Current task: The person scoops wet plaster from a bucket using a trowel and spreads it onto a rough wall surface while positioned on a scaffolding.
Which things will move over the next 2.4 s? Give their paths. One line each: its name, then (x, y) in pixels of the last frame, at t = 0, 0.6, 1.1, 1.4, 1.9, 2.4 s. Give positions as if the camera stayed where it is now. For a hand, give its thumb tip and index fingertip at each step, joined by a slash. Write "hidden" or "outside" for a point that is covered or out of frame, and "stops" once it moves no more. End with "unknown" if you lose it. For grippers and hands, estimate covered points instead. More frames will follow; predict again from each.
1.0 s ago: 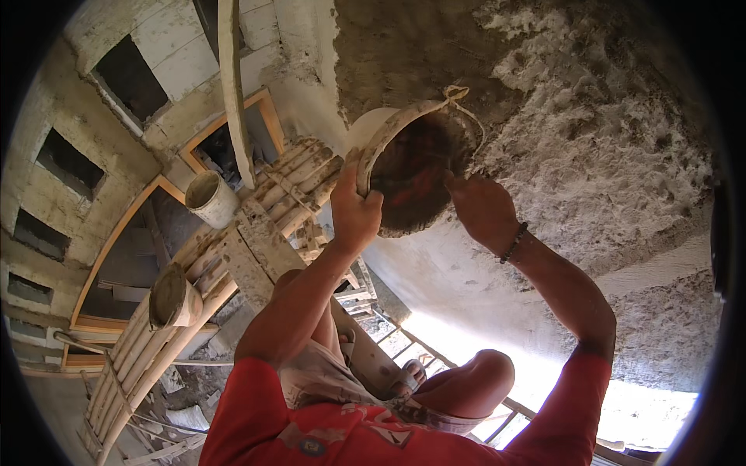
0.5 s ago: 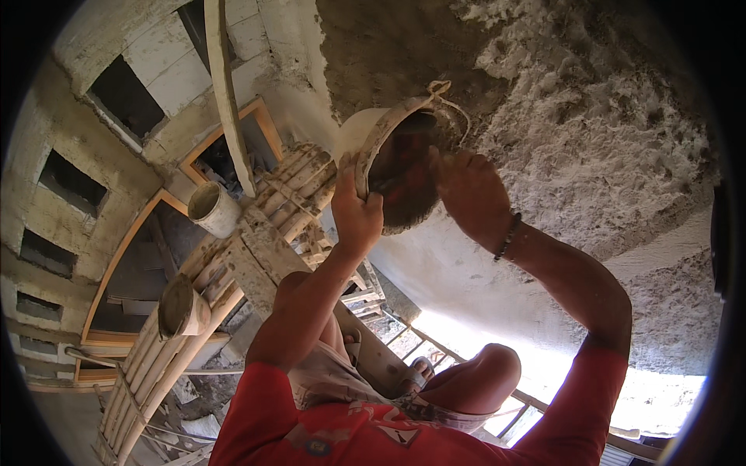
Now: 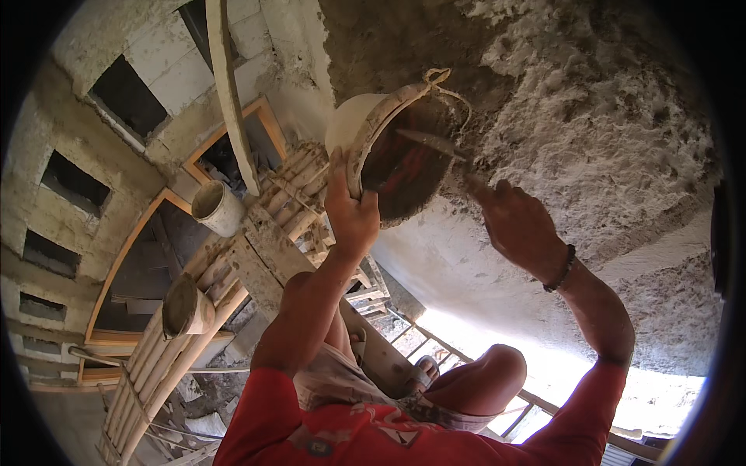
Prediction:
plaster bucket with rope handle: (393, 155) (414, 160) (412, 163) (409, 154) (418, 167) (374, 177)
metal trowel with wooden handle: (452, 154) (438, 164) (431, 188) (471, 161) (437, 227) (452, 170)
left hand: (364, 190)/(347, 156) (373, 197)/(353, 158) (363, 198)/(345, 157) (364, 194)/(345, 153) (378, 198)/(362, 160) (334, 203)/(321, 174)
right hand: (493, 210)/(474, 182) (467, 204)/(456, 182) (465, 220)/(450, 196) (498, 201)/(492, 176) (436, 228)/(430, 226) (485, 220)/(489, 180)

